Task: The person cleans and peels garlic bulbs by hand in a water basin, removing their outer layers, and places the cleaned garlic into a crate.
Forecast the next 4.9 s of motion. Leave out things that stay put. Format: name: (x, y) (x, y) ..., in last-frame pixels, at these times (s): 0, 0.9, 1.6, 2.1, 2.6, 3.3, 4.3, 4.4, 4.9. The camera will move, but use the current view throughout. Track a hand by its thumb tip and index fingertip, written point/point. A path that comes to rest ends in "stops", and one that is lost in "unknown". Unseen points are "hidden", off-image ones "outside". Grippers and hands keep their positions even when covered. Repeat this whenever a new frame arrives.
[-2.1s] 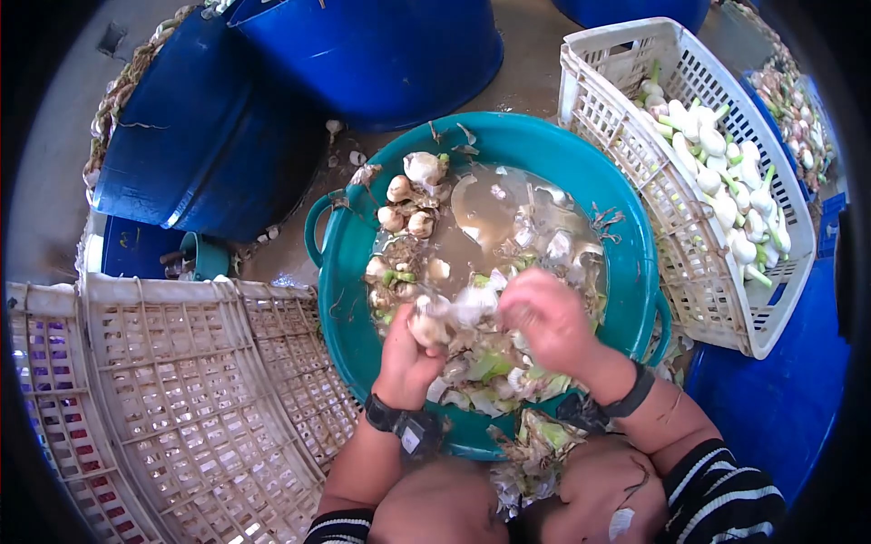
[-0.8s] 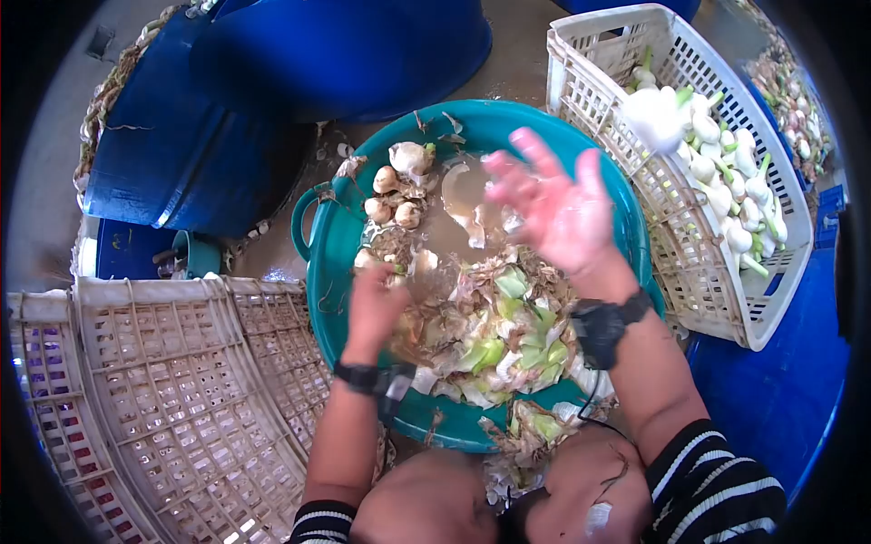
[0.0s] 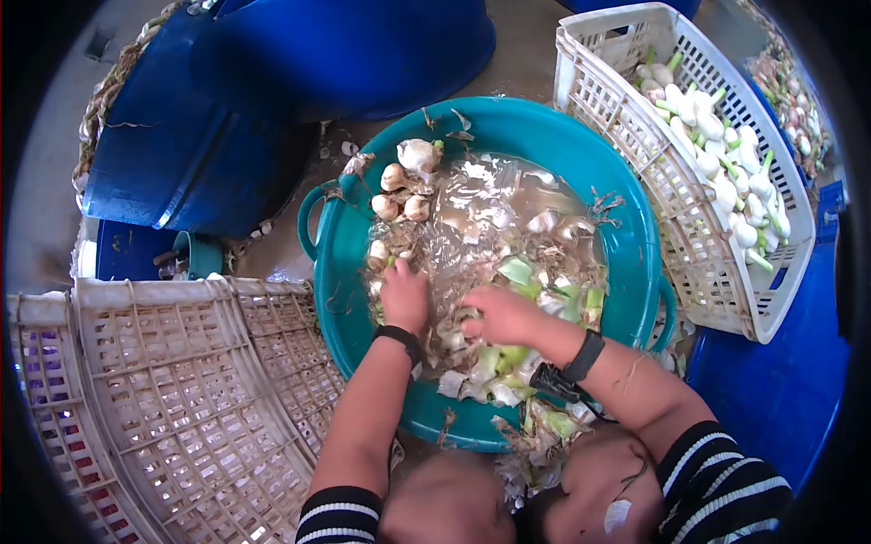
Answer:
garlic bulb: hidden (447, 302) (386, 278) (431, 298) (555, 228) hidden hidden hidden hidden
garlic bulb: hidden hidden hidden hidden hidden hidden (424, 312) (431, 313) (459, 294)
left hand: (419, 285)/(417, 277) (434, 272)/(449, 268) (361, 276)/(383, 267) (393, 278)/(401, 291) (397, 261)/(397, 250) (383, 294)/(358, 276) (410, 305)/(427, 289) (412, 304)/(434, 283) (442, 312)/(450, 289)
right hand: (468, 330)/(462, 304) (467, 299)/(469, 315) (523, 264)/(498, 260) (456, 303)/(468, 303) (579, 179)/(519, 197) (417, 297)/(431, 292) (444, 312)/(453, 321) (451, 303)/(454, 325) (462, 277)/(454, 289)

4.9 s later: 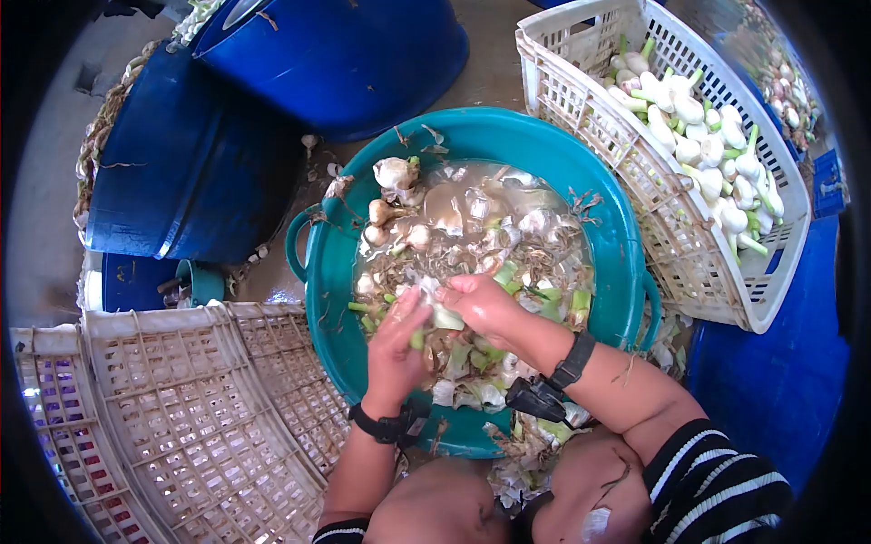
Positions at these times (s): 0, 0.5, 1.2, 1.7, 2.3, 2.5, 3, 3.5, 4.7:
garlic bulb: (435, 307) (362, 319) hidden hidden hidden hidden hidden hidden hidden
garlic bulb: hidden hidden hidden hidden (425, 316) (427, 320) (443, 304) (366, 316) hidden
left hand: (420, 326)/(425, 303) (334, 312)/(354, 304) (387, 314)/(377, 289) (439, 322)/(434, 315) (411, 297)/(427, 291) (409, 306)/(430, 297) (430, 326)/(437, 305) (346, 304)/(361, 299) (417, 319)/(417, 308)
right hand: (437, 291)/(431, 303) (468, 262)/(463, 253) (446, 288)/(436, 297) (434, 269)/(429, 283) (442, 323)/(448, 330) (434, 315)/(443, 328) (446, 292)/(444, 302) (515, 228)/(491, 223) (444, 274)/(456, 276)

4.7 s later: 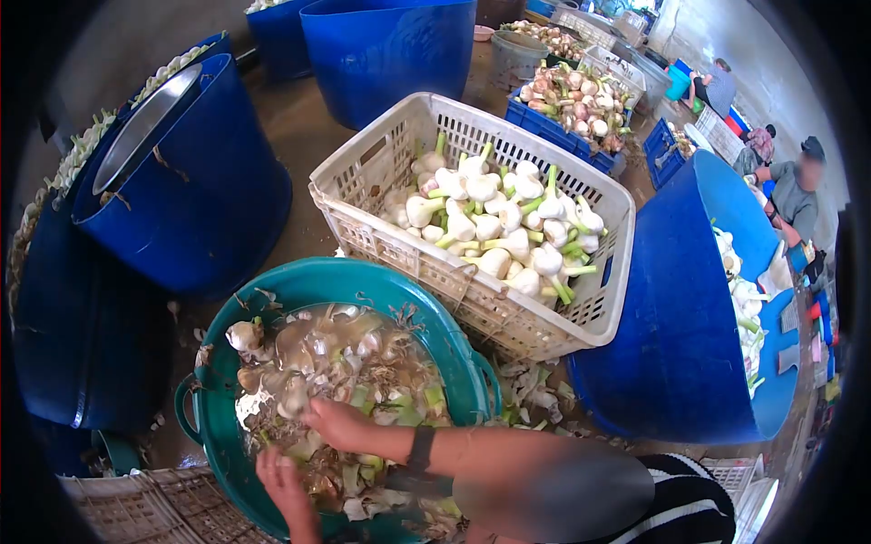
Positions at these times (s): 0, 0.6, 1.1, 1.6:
garlic bulb: (294, 398) (305, 462) (287, 466) (290, 462)
left hand: (293, 456)/(292, 447) (291, 441)/(299, 447) (263, 445)/(262, 441) (268, 441)/(281, 446)
right hand: (302, 414)/(314, 413) (314, 461)/(328, 461) (291, 446)/(296, 445) (301, 460)/(309, 462)

